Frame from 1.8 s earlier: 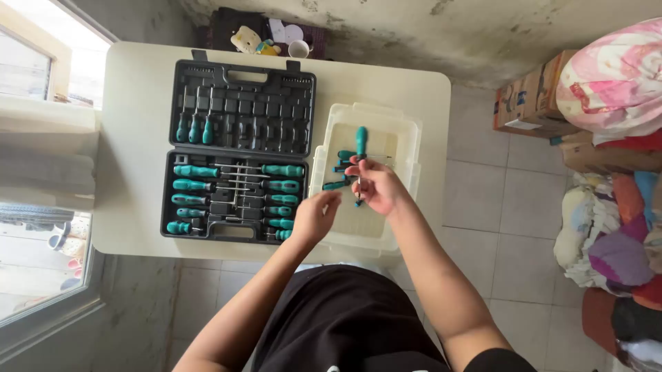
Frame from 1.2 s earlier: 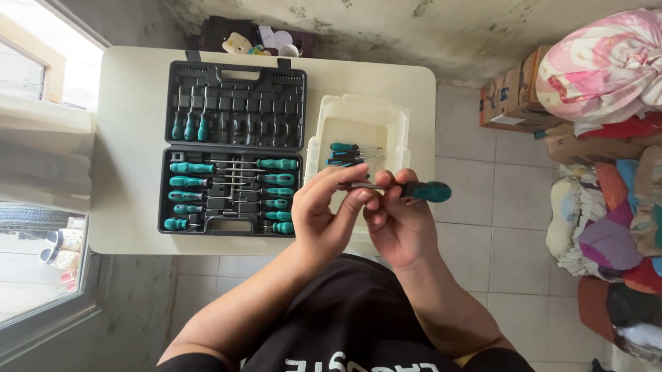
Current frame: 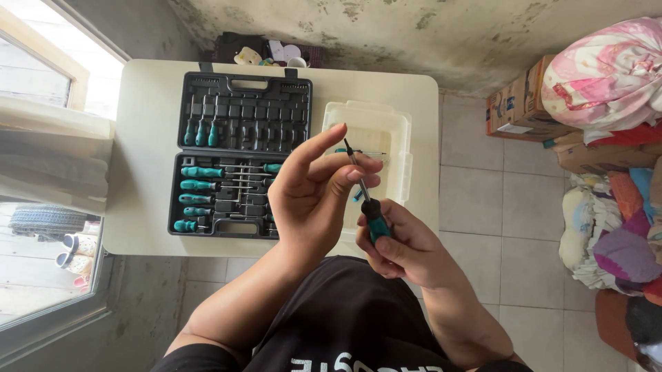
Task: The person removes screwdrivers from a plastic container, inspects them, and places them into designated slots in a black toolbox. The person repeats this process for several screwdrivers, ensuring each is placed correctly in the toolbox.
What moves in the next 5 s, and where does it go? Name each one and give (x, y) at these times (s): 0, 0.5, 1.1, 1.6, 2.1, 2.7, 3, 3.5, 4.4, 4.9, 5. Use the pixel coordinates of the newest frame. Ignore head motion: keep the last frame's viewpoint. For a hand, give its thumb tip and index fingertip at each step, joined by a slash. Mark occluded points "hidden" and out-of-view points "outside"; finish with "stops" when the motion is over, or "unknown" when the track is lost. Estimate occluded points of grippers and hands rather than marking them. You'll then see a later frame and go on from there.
teal-and-black screwdriver: (368, 203) (398, 200) (397, 175) (363, 197) (357, 201) stops
teal-and-black screwdriver: (357, 152) (357, 152) (357, 152) (357, 152) (357, 152) (363, 138) (404, 120) (436, 160) (439, 205) (438, 209) (432, 205)
left hand: (351, 169)/(340, 131) (358, 155)/(356, 144) (326, 130)/(332, 116) (325, 189)/(329, 178) (326, 194)/(335, 188) (327, 195)/(335, 188) (326, 195)/(334, 187) (382, 159)/(379, 136) (437, 167)/(430, 165) (432, 178)/(437, 166) (420, 169)/(430, 135)
right hand: (380, 240)/(362, 227) (404, 210)/(373, 233) (382, 199)/(375, 197) (361, 210)/(370, 209) (369, 162)/(363, 148) (366, 144)/(364, 139) (404, 122)/(405, 118) (451, 176)/(448, 165) (423, 244)/(397, 227) (434, 237)/(396, 222) (424, 238)/(397, 229)

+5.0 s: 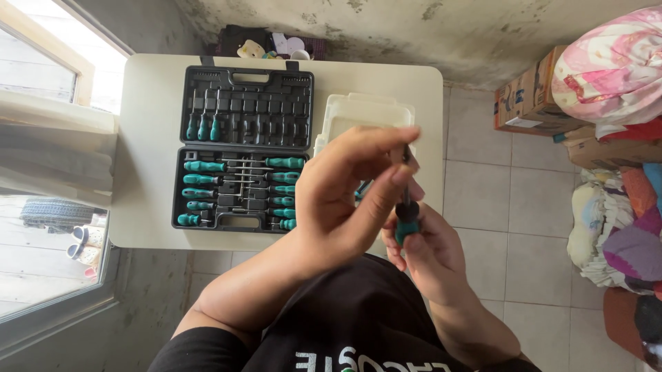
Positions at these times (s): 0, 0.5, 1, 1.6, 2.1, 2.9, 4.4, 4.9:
teal-and-black screwdriver: (407, 207) (391, 194) (405, 165) (387, 135) (380, 128) (373, 118) (374, 129) (349, 126)
left hand: (400, 170)/(411, 135) (370, 131)/(355, 146) (414, 170)/(405, 141) (386, 150)/(392, 130) (366, 140)/(381, 121) (372, 144)/(372, 122) (358, 154)/(366, 129) (348, 184)/(332, 153)
right hand: (412, 238)/(387, 228) (413, 220)/(390, 231) (406, 197)/(378, 195) (386, 190)/(373, 176) (373, 183)/(380, 159) (368, 174)/(369, 146) (389, 89)/(379, 82) (357, 86)/(368, 57)

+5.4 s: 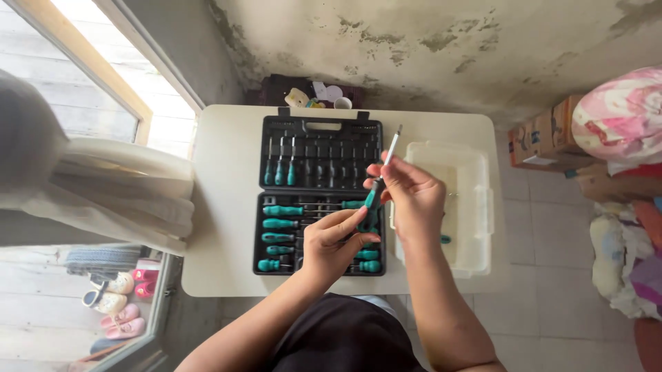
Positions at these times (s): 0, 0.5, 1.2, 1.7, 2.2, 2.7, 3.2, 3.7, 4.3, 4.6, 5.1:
teal-and-black screwdriver: (380, 179) (335, 186) (349, 196) (341, 218) (331, 209) (317, 181) (315, 180) (314, 169) (312, 163) stops
left hand: (378, 236)/(368, 209) (337, 242)/(322, 217) (307, 205)/(318, 194) (315, 171)/(322, 165) (321, 168)/(307, 163) (320, 170)/(314, 156) (316, 174)/(315, 167) (314, 162)/(313, 154) (315, 159)/(315, 139) stops
right hand: (382, 167)/(387, 151) (317, 216)/(328, 189) (363, 200)/(336, 209) (357, 214)/(337, 231) (337, 231)/(331, 219) (312, 200)/(316, 196) (311, 195)/(320, 193) (309, 184)/(321, 177) (309, 181)/(311, 166) stops

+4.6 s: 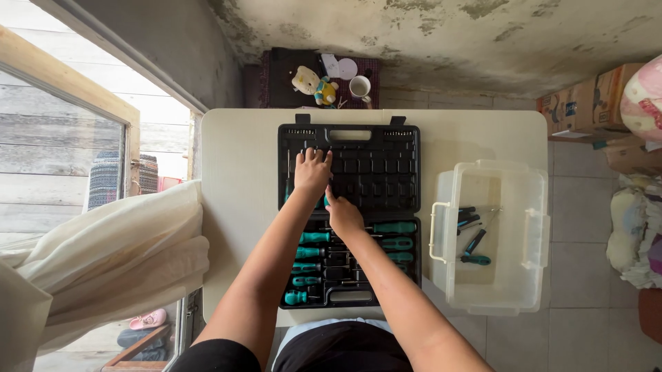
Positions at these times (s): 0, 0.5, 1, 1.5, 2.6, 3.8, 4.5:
left hand: (331, 177)/(330, 153) (330, 176)/(330, 152) (332, 176)/(331, 150) (333, 176)/(331, 151) (332, 175)/(329, 150) (324, 214)/(318, 194) (319, 237)/(311, 210)
right hand: (327, 206)/(327, 188) (327, 206)/(328, 188) (327, 205)/(327, 185) (327, 206)/(328, 184) (322, 202)/(328, 186) (331, 228)/(333, 204) (384, 274)/(393, 248)

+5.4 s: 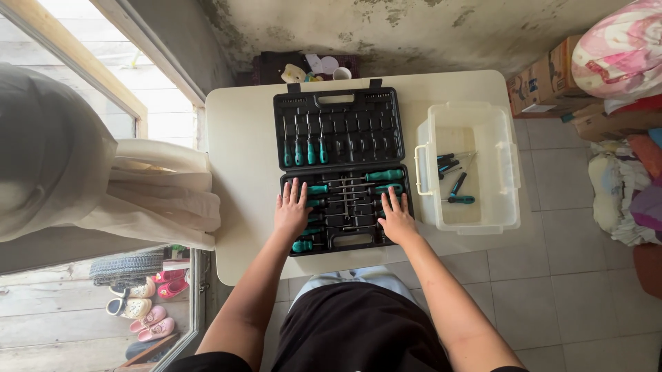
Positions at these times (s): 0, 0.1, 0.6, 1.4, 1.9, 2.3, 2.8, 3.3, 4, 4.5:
teal-and-black flat-tip screwdriver: hidden hidden hidden (441, 180) (441, 180) (441, 180) (441, 180) (440, 188) (523, 170) (612, 178)
left hand: (311, 209)/(305, 184) (311, 210)/(305, 184) (310, 212)/(304, 187) (410, 204)/(401, 182) (433, 196)/(421, 177) (438, 200)/(435, 187) (433, 203)/(415, 195) (432, 208)/(413, 201) (472, 190)/(472, 191) (512, 199)/(516, 201)
right hand: (380, 219)/(383, 196) (380, 219)/(383, 196) (381, 219)/(387, 193) (466, 202)/(475, 177) (473, 199)/(477, 175) (486, 197)/(476, 185) (492, 202)/(479, 189) (491, 201)/(480, 192) (478, 198)/(475, 187) (555, 157)/(530, 164)

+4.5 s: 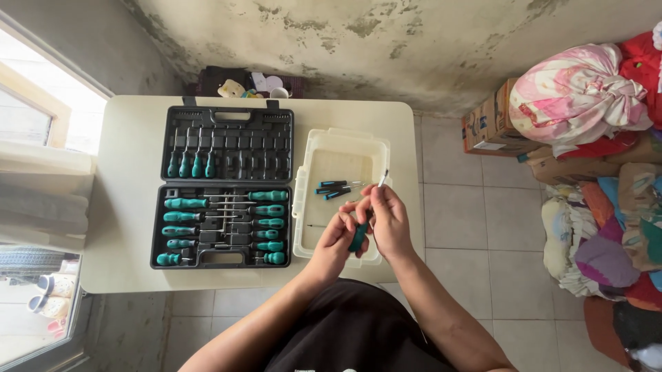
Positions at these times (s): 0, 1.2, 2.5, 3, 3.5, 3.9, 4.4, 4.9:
teal-and-black flat-tip screwdriver: (369, 211) (379, 214) (387, 194) (378, 187) (377, 187) (380, 196) (400, 210) (406, 214)
left hand: (352, 226)/(351, 229) (375, 240)/(355, 240) (366, 232)/(360, 208) (345, 218)/(363, 214) (353, 221)/(369, 226) (367, 232)/(372, 229) (382, 252)/(367, 240) (386, 251)/(378, 230)
right hand: (378, 185)/(360, 190) (430, 155)/(404, 159) (376, 199)/(381, 180) (362, 207)/(366, 201) (370, 205)/(360, 192) (382, 188)/(364, 183) (421, 164)/(407, 167) (437, 157)/(422, 188)

